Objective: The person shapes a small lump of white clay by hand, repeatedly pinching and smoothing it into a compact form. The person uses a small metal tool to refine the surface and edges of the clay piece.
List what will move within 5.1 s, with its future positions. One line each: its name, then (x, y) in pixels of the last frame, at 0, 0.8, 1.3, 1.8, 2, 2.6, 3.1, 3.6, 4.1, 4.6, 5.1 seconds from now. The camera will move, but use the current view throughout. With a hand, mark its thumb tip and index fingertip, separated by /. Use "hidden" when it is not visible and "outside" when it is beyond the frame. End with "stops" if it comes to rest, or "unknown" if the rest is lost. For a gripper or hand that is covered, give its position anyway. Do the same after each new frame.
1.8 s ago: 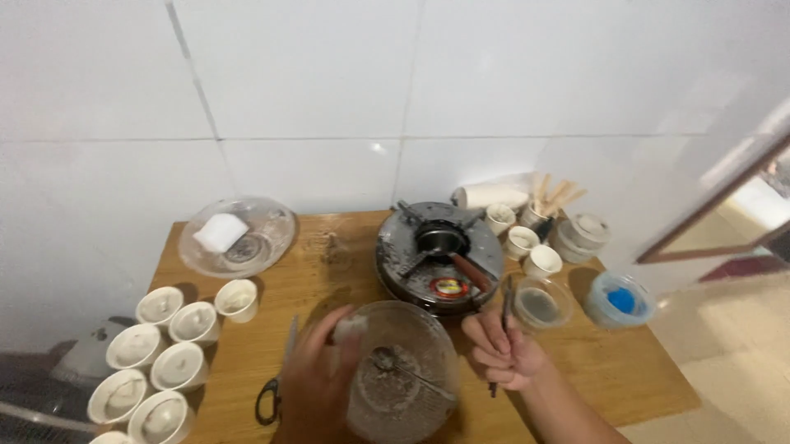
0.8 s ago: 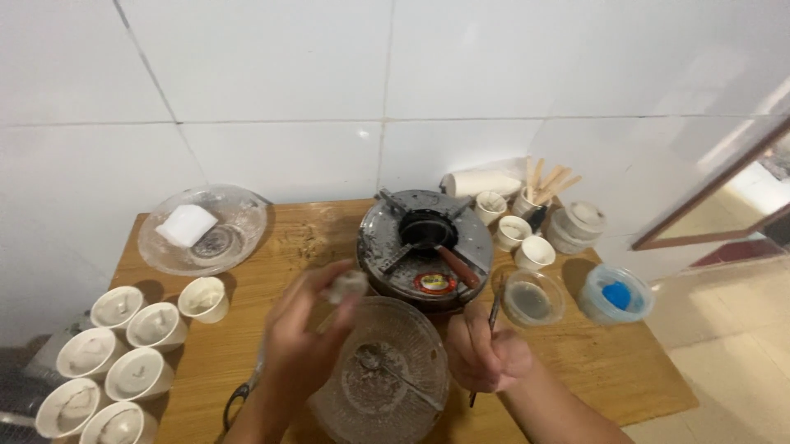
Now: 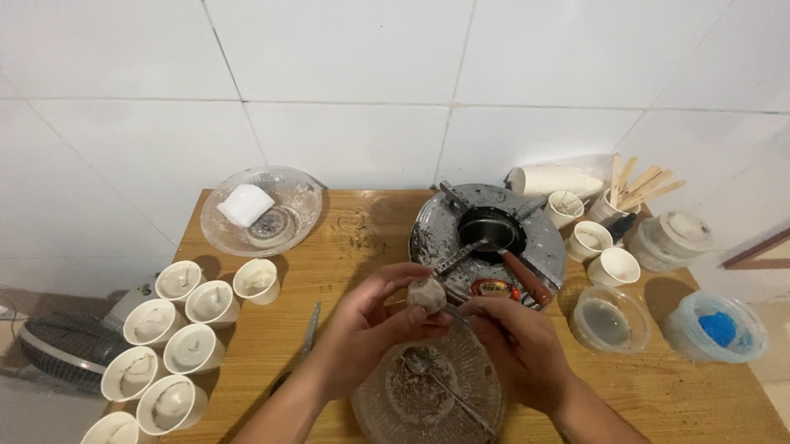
small white clay lump: (426, 296) (437, 317) (443, 318) (441, 323) (440, 322) (438, 324) (445, 324) (437, 320) (440, 318) (437, 320) (433, 322)
thin metal sculpting tool: (475, 316) (463, 330) hidden hidden hidden hidden hidden (482, 307) hidden hidden hidden
left hand: (421, 313)/(428, 273) (442, 338)/(440, 294) (437, 333)/(443, 297) (438, 338)/(442, 299) (437, 338)/(443, 299) (439, 338)/(442, 299) (441, 345)/(446, 299) (438, 336)/(438, 301) (440, 335)/(440, 300) (436, 342)/(437, 299) (442, 337)/(441, 301)
right hand: (475, 317)/(464, 309) (468, 334)/(447, 296) (466, 327)/(452, 293) (465, 331)/(452, 296) (462, 331)/(451, 296) (461, 332)/(452, 303) (482, 327)/(467, 302) (492, 320)/(475, 292) (492, 308)/(477, 294) (485, 306)/(471, 297) (475, 324)/(458, 308)

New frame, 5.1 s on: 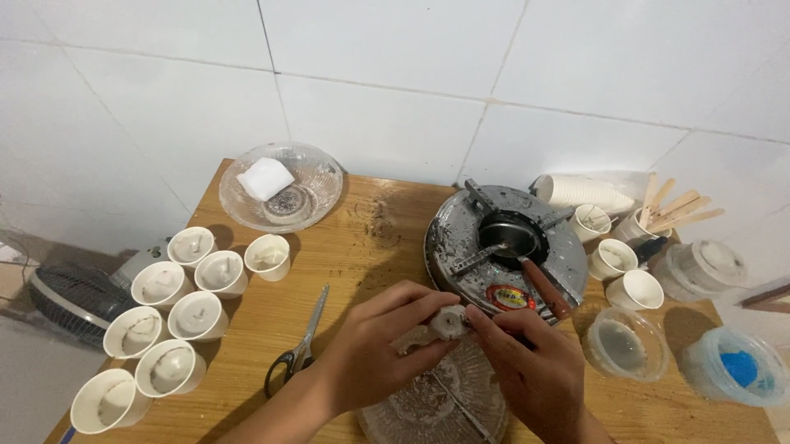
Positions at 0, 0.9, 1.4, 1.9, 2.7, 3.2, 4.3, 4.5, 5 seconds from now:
small white clay lump: (448, 322) (449, 324) (450, 320) (452, 321) (452, 322) (451, 321) (425, 293) (434, 300) (453, 318)
left hand: (455, 338)/(459, 301) (455, 343)/(459, 302) (453, 339)/(458, 298) (452, 339)/(456, 298) (451, 344)/(454, 303) (448, 347)/(454, 301) (433, 318)/(435, 277) (440, 324)/(440, 287) (452, 343)/(458, 305)
right hand: (489, 329)/(473, 310) (485, 330)/(473, 313) (475, 336)/(467, 306) (481, 330)/(466, 302) (498, 316)/(482, 304) (502, 323)/(493, 309) (502, 325)/(494, 304) (497, 330)/(471, 308) (486, 338)/(474, 294)

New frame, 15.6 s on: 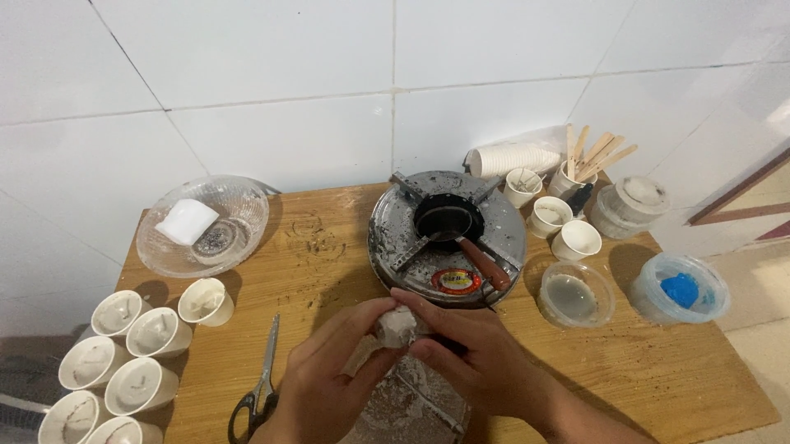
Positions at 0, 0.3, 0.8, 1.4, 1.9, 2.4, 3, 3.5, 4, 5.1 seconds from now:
small white clay lump: (396, 327) (398, 328) (398, 332) (390, 329) (390, 329) (389, 323) (390, 327) (387, 334) (382, 334) (389, 337)
left hand: (397, 347)/(392, 305) (400, 351)/(395, 307) (400, 351)/(386, 315) (396, 353)/(406, 317) (394, 352)/(399, 310) (392, 344)/(389, 307) (397, 351)/(394, 310) (396, 358)/(403, 312) (391, 360)/(405, 317) (399, 359)/(407, 323)
right hand: (415, 344)/(399, 291) (416, 342)/(395, 296) (420, 337)/(396, 300) (407, 352)/(384, 324) (408, 346)/(380, 313) (409, 335)/(393, 290) (411, 337)/(393, 293) (411, 343)/(391, 300) (408, 348)/(386, 301) (412, 341)/(382, 305)

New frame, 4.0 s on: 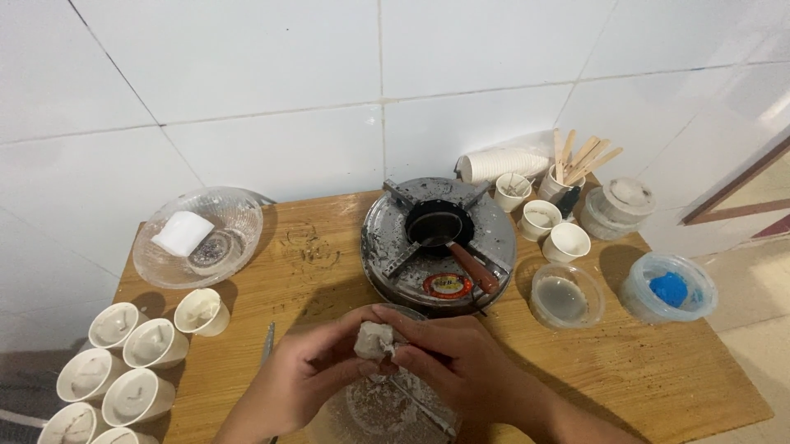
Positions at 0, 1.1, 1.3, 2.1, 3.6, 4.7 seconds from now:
left hand: (383, 366)/(396, 323) (391, 364)/(398, 329) (388, 363)/(393, 320) (387, 361)/(392, 319) (386, 361)/(383, 311) (383, 361)/(380, 312)

